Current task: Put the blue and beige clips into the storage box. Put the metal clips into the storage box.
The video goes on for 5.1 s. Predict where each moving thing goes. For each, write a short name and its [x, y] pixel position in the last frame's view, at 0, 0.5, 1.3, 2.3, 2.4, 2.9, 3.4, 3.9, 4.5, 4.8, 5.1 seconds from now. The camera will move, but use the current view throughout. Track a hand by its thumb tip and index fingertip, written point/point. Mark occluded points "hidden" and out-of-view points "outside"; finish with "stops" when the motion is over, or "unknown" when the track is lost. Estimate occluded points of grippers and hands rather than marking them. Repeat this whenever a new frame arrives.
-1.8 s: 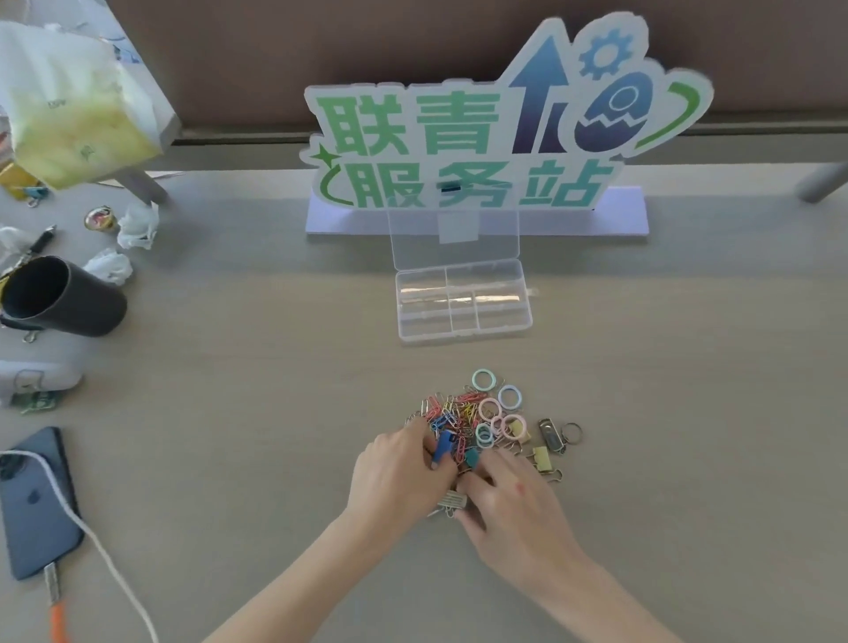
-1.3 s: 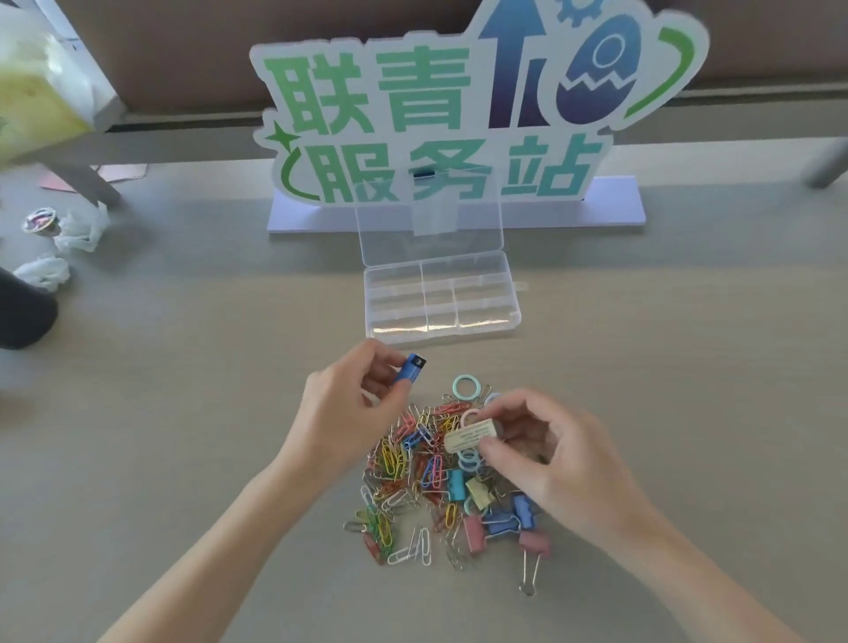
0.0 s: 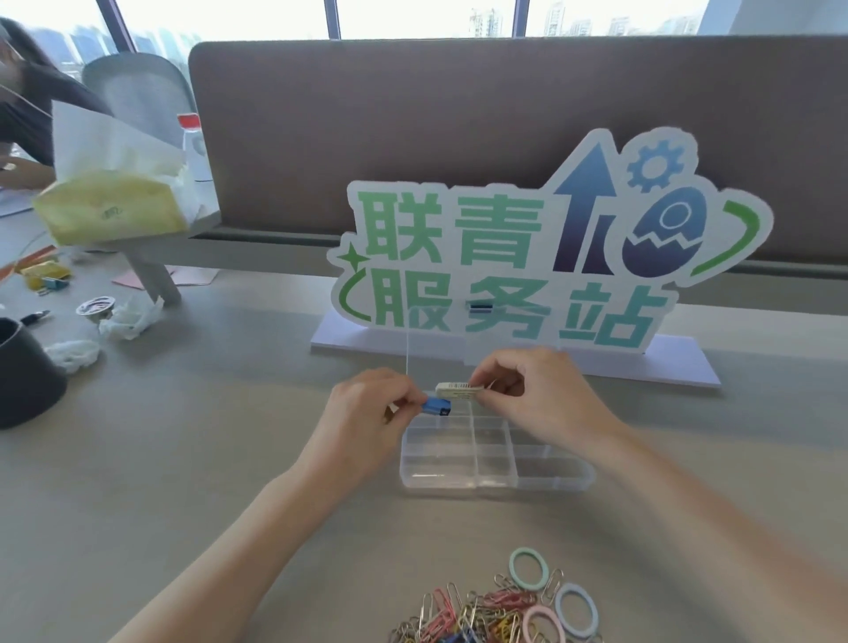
beige rectangular eraser: [458, 390] [444, 394] [427, 403] [438, 403] stops
yellow binder clip: outside outside outside outside outside outside outside outside outside [457, 518] [465, 431]
yellow binder clip: outside outside outside outside outside outside outside outside outside [652, 565] [581, 439]
left hand: [414, 409]/[421, 408] [400, 415]/[408, 407] [400, 420]/[402, 424] [398, 427]/[405, 426] [400, 442]/[406, 439] [433, 529]/[444, 527] outside outside outside [452, 527]/[455, 528] [462, 433]/[459, 430]
right hand: [476, 391]/[470, 389] [466, 396]/[458, 394] [446, 403]/[442, 404] [599, 510]/[587, 499] [605, 536]/[591, 528] outside/[651, 637] outside outside outside [656, 589]/[661, 578] [579, 445]/[580, 433]

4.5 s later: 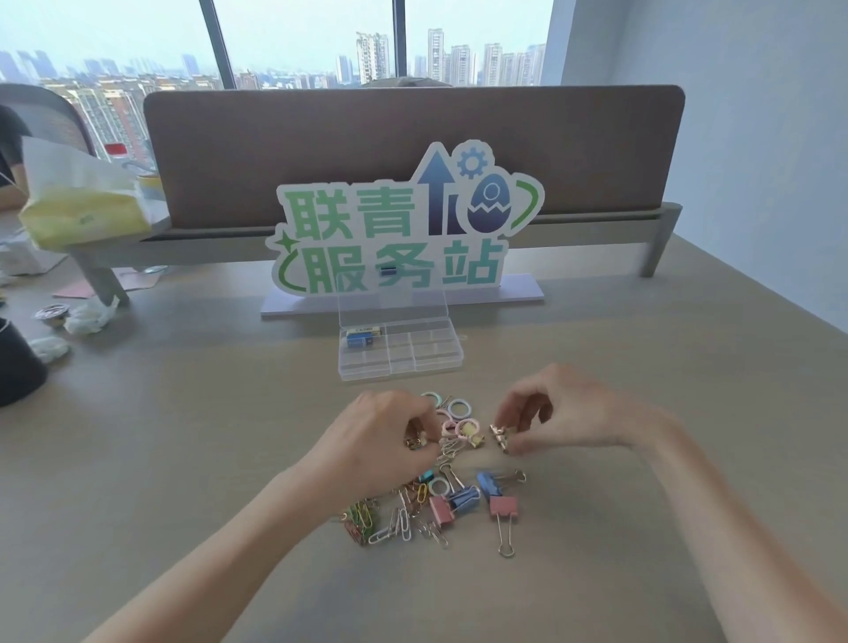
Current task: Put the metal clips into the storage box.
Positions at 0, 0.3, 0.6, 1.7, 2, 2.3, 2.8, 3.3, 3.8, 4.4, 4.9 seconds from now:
yellow binder clip: [421, 439] [379, 364] [381, 332] [390, 336] stops
yellow binder clip: [501, 436] [484, 366] [452, 326] [442, 328] stops
pink binder clip: [441, 510] [441, 510] [441, 510] [441, 510] [441, 510] [441, 510] [434, 510] [425, 503] [422, 501] [383, 308] [396, 328]
blue binder clip: [489, 484] [489, 484] [489, 484] [489, 484] [489, 484] [489, 484] [491, 484] [504, 483] [517, 481] [449, 312] [435, 323]
left hand: [434, 443]/[435, 440] [377, 369]/[378, 367] [379, 333]/[377, 332] [398, 339]/[394, 343] [439, 410]/[431, 409] [456, 523]/[444, 502] [438, 514]/[429, 516] [426, 505]/[428, 502] [434, 502]/[432, 496] [385, 310]/[383, 309] [398, 325]/[396, 324]
right hand: [509, 450]/[499, 431] [485, 374]/[487, 368] [450, 328]/[451, 322] [447, 318]/[444, 320] [464, 359]/[461, 364] [490, 452]/[470, 452] [501, 493]/[492, 480] [495, 475]/[495, 469] [523, 486]/[508, 480] [454, 324]/[449, 321] [438, 323]/[435, 323]

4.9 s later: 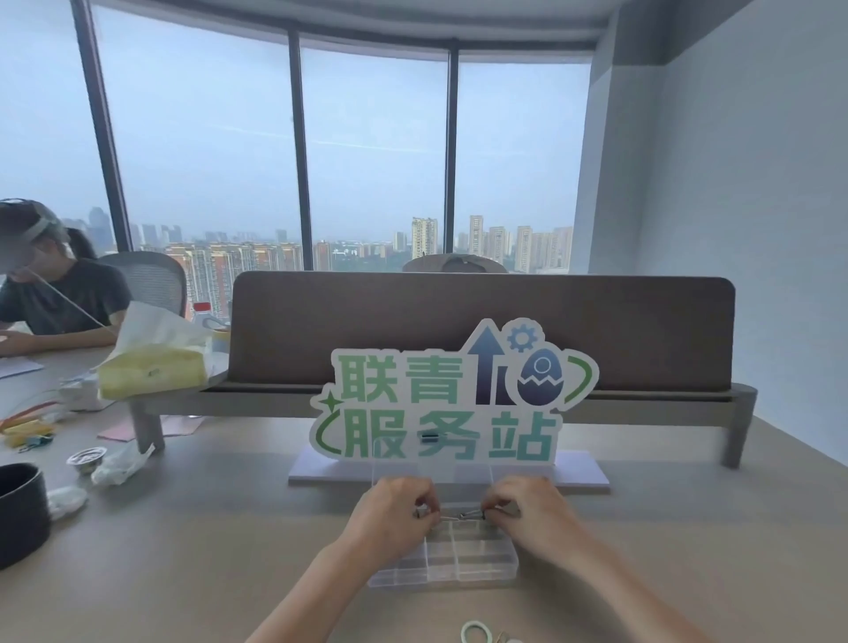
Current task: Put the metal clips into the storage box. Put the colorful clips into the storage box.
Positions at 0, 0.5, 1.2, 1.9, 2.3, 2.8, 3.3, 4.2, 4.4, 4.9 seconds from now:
teal binder clip: outside outside outside outside outside outside outside [431, 626] [428, 557] [450, 524]
pink binder clip: outside outside outside outside outside outside outside outside [531, 592] [489, 532]
left hand: [438, 510]/[436, 508] [441, 513]/[437, 512] outside outside outside outside outside outside/[446, 616] [429, 564]/[436, 550] [447, 529]/[448, 518]
right hand: [485, 512]/[482, 510] [483, 513]/[478, 510] outside outside outside outside outside outside [533, 607]/[532, 593] [497, 533]/[491, 528]

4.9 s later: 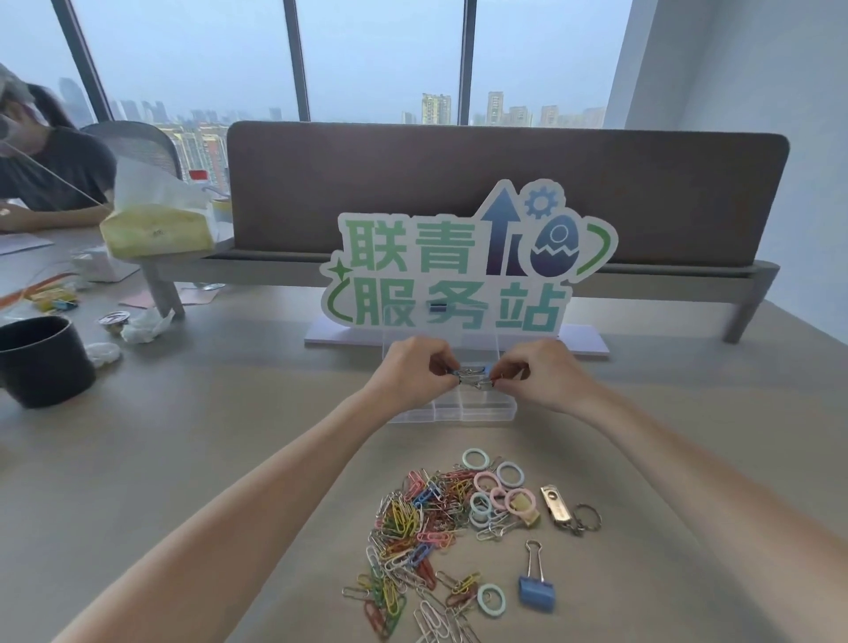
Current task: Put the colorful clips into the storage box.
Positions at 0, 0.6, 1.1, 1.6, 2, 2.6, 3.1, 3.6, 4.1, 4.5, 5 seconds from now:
teal binder clip: [456, 375] [467, 381] [467, 387] [467, 395] [467, 395] [467, 395] [467, 395] [467, 395] [467, 395] [467, 395] hidden
yellow binder clip: [525, 509] [525, 509] [525, 509] [525, 509] [525, 509] [516, 523] [488, 527] [496, 516] [457, 383] [458, 381] [471, 385]
blue binder clip: [537, 593] [537, 593] [537, 593] [536, 598] [557, 596] [576, 579] [585, 572] [592, 535] [515, 381] [501, 380] [498, 385]
left hand: [454, 381]/[455, 372] [463, 383]/[468, 380] [470, 395]/[474, 396] [501, 505]/[530, 490] [514, 503]/[509, 501] [497, 502]/[527, 508] [483, 530]/[500, 523] [493, 513]/[503, 506] [449, 388]/[455, 379] [453, 386]/[456, 379] [469, 385]/[471, 385]
right hand: [499, 385]/[494, 381] [498, 391]/[499, 382] [516, 406]/[513, 403] [538, 606]/[535, 576] [550, 599]/[537, 582] [572, 586]/[561, 577] [579, 588]/[574, 571] [592, 548]/[582, 543] [511, 390]/[515, 378] [499, 388]/[503, 377] [501, 391]/[500, 387]

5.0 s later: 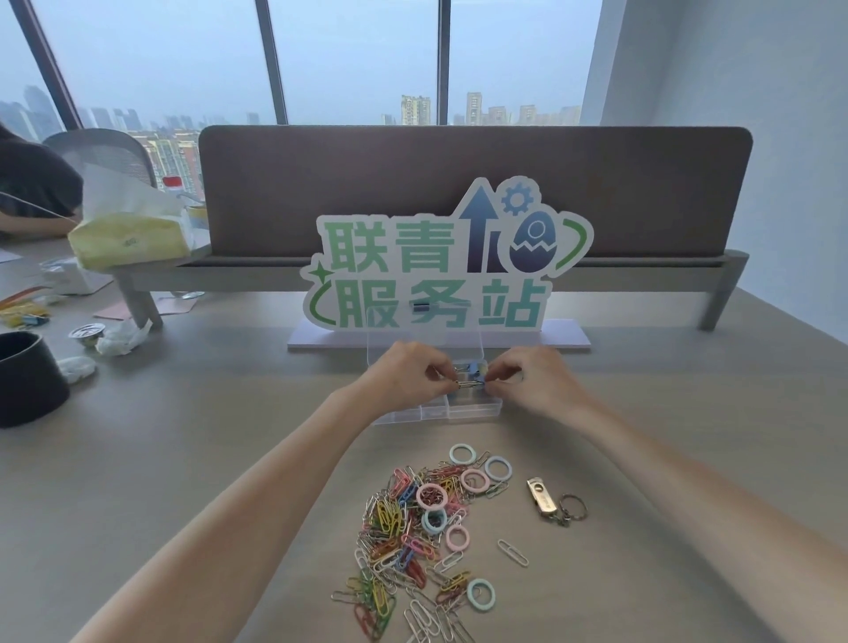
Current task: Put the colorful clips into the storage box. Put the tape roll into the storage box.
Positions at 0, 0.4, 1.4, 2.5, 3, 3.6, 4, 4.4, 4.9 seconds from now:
metal USB drive with key ring: [542, 497] [542, 497] [543, 494] [517, 468] [468, 380] [465, 394] [464, 397] stops
mint green ring: [462, 455] [462, 455] [462, 455] [462, 455] [462, 455] [462, 455] [462, 455] [455, 451] [442, 448]
left hand: [453, 382]/[455, 382] [451, 380]/[455, 381] [441, 413]/[443, 414] [423, 411]/[432, 408] [422, 411]/[432, 409] [429, 412]/[435, 410] [431, 412]/[438, 407] [441, 448]/[457, 447] [437, 456]/[438, 453]
right hand: [486, 387]/[485, 383] [486, 386]/[485, 382] [519, 511]/[552, 476] [530, 468]/[528, 466] [485, 388]/[479, 378] [473, 399]/[470, 396] [477, 392]/[474, 387] [499, 471]/[487, 462] [496, 468]/[500, 468]

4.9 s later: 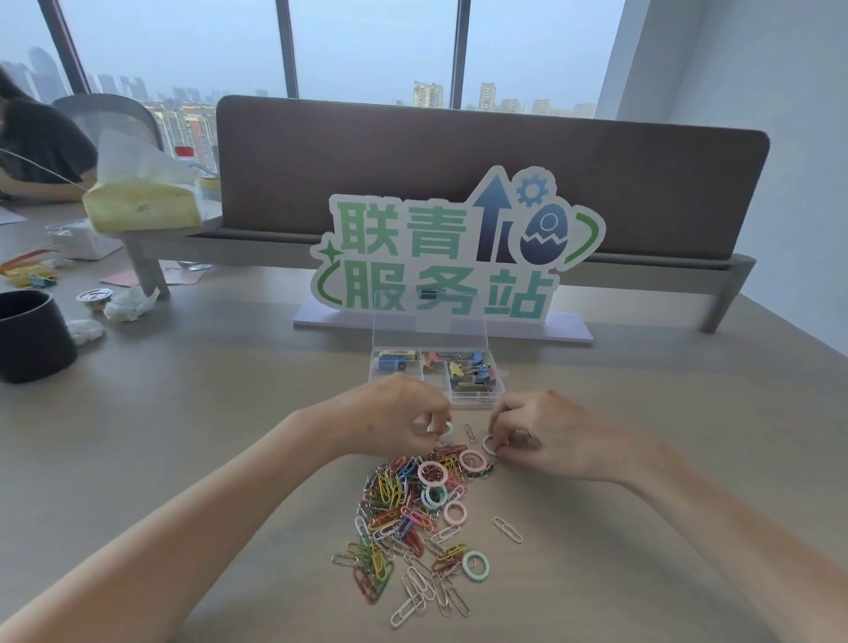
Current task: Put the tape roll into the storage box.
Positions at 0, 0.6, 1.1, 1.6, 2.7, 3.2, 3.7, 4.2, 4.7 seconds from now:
mint green ring: [443, 430] [440, 453] [437, 475] [432, 470] [389, 373] hidden hidden hidden hidden
light blue ring: [492, 444] [485, 431] [473, 460] [473, 451] [436, 377] hidden hidden hidden hidden
pink ring: [432, 473] [433, 477] [430, 470] [427, 460] [385, 370] hidden hidden hidden hidden
pink ring: [472, 461] [472, 461] [471, 462] [473, 455] [433, 381] [431, 390] hidden hidden hidden
left hand: [438, 436]/[440, 434] [441, 464]/[436, 466] [430, 476]/[433, 476] [424, 468]/[428, 469] [392, 381]/[386, 380] [405, 379]/[404, 381] [440, 385]/[437, 376] [441, 389]/[438, 372] [431, 375]/[442, 379]
right hand: [495, 451]/[499, 451] [495, 441]/[497, 446] [478, 478]/[483, 474] [476, 462]/[483, 461] [431, 390]/[426, 358] [435, 394]/[445, 392] [489, 360]/[488, 360] stops

